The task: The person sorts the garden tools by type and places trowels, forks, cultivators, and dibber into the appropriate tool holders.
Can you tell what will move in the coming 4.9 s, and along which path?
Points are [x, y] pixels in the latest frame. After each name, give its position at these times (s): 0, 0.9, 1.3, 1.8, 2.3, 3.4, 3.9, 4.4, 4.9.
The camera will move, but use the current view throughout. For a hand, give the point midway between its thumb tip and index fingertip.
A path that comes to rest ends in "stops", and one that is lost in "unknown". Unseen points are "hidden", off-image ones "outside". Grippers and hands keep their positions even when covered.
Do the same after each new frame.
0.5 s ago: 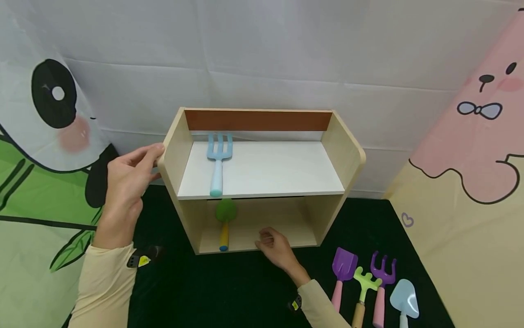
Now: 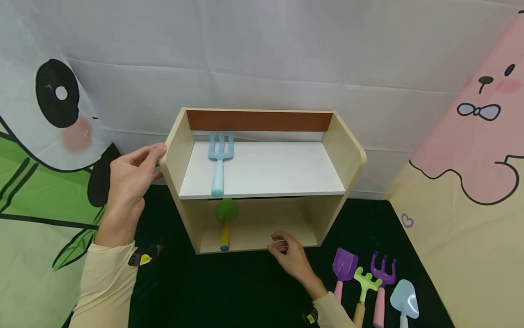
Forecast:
purple shovel with pink handle: [341, 280] [341, 280] [341, 280] [341, 280] [341, 280] [341, 280] [336, 279] [332, 278] [322, 272]
right hand: [262, 240] [291, 247] [306, 258] [323, 266] [332, 280] [329, 292] [327, 295] [323, 294] [315, 289]

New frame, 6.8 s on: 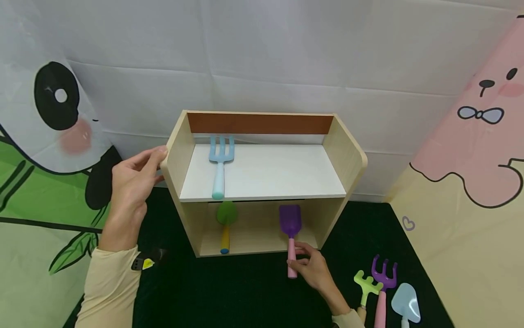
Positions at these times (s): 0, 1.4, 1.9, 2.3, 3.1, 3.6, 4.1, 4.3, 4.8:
purple shovel with pink handle: [292, 238] [271, 223] [265, 222] stops
right hand: [282, 251] [263, 234] [257, 233] [256, 232] [255, 231] [259, 233] [267, 233] [269, 233] [275, 234]

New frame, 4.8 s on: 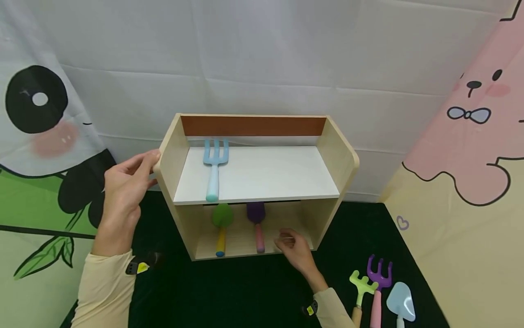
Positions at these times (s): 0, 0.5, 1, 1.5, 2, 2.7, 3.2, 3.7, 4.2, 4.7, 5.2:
right hand: [270, 236] [279, 240] [292, 246] [306, 254] [319, 261] [337, 277] [349, 294] [350, 305] [348, 315] stops

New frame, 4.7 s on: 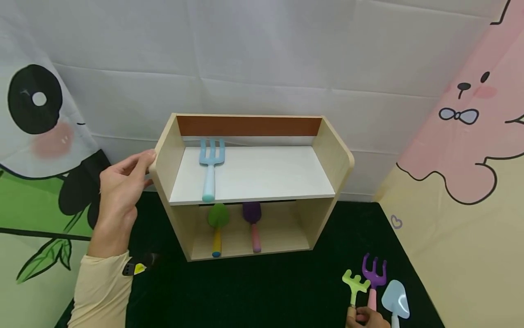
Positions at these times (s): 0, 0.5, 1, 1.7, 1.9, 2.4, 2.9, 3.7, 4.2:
green rake with wooden handle: [354, 298] [356, 297] [359, 291] [357, 273] [354, 267] [345, 251] [333, 241] [315, 218] [308, 204]
right hand: [343, 315] [343, 313] [347, 301] [345, 282] [341, 276] [335, 261] [324, 251] [309, 231] [303, 216]

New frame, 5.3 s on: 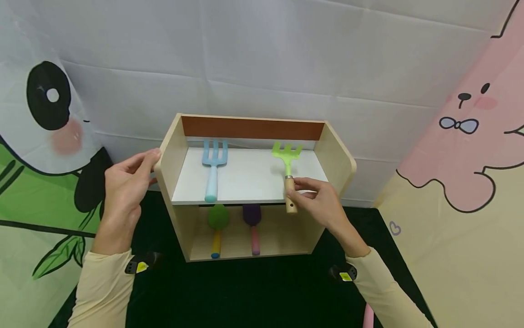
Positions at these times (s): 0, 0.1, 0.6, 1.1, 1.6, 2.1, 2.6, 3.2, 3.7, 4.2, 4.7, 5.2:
green rake with wooden handle: [289, 174] [286, 172] [274, 168] [264, 167] [260, 165] stops
right hand: [282, 187] [280, 184] [268, 179] [259, 176] [253, 173] [249, 172] [253, 172] [264, 174] [274, 177] [288, 185] [302, 199] [316, 218]

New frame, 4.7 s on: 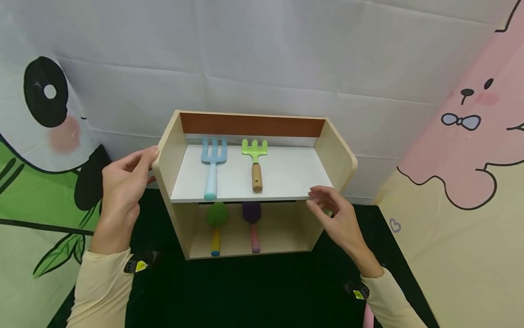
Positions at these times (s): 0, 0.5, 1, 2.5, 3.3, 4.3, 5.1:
purple rake with pink handle: [369, 307] [369, 307] [369, 307] [369, 307] [367, 288] [366, 288] [364, 280]
right hand: [302, 197] [317, 216] [329, 231] [358, 276] [359, 300] [361, 300] [361, 293]

